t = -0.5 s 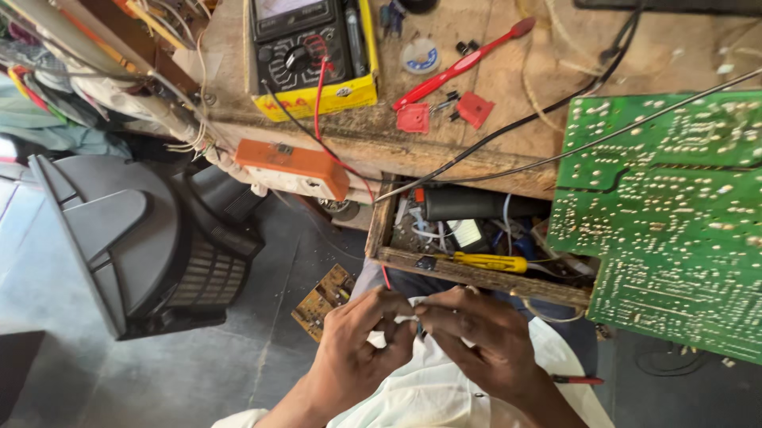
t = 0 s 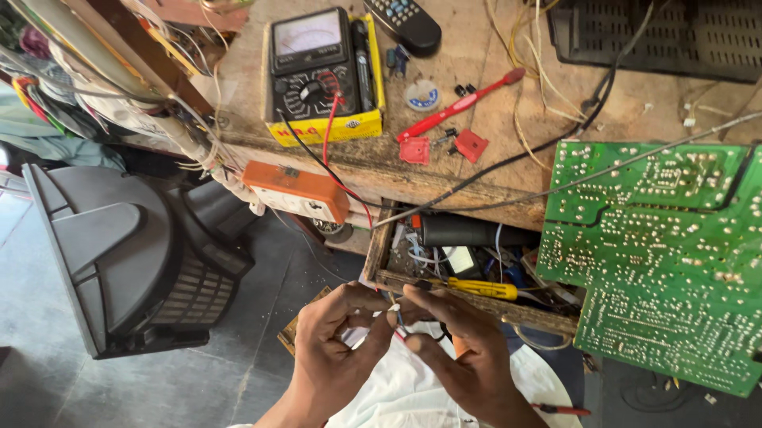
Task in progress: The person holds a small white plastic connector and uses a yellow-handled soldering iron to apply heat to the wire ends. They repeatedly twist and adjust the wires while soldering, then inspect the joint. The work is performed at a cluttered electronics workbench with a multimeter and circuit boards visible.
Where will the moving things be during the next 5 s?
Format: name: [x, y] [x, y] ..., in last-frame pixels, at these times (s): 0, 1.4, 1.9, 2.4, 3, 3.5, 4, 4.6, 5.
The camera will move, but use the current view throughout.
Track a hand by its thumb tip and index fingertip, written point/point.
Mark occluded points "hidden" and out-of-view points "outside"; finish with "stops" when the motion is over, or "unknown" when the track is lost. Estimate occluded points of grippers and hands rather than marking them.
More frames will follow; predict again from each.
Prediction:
small white plastic connector: [395, 314] [415, 301] [443, 301] [451, 298] [449, 305] [437, 310] [423, 306] stops
small red plastic cover: [413, 150] [413, 150] [413, 150] [415, 142] [439, 288] [435, 298] [435, 311] stops
left hand: [392, 315]/[387, 308] [409, 286]/[411, 287] [414, 238]/[413, 213] [415, 153]/[437, 116] [435, 297]/[436, 284] [432, 303]/[425, 299] [420, 299]/[416, 297] stops
right hand: [410, 342]/[412, 294] [433, 307]/[429, 289] [435, 323]/[444, 282] [444, 319]/[457, 277] [436, 322]/[453, 281] [431, 328]/[438, 289] [427, 331]/[434, 290] stops

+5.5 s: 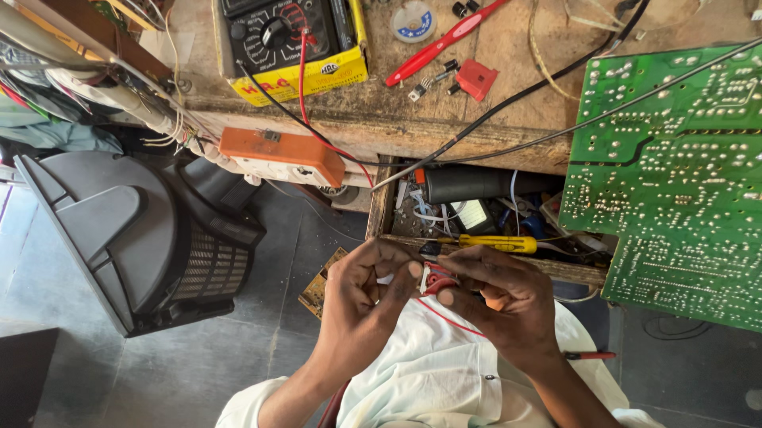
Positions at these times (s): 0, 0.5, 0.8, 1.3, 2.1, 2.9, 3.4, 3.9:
right hand: [446, 298]/[444, 259] [440, 297]/[440, 258] [441, 297]/[440, 259] [442, 300]/[443, 261] [441, 303]/[442, 272] [438, 295]/[443, 269] [466, 288]/[449, 253] [459, 289]/[457, 255]

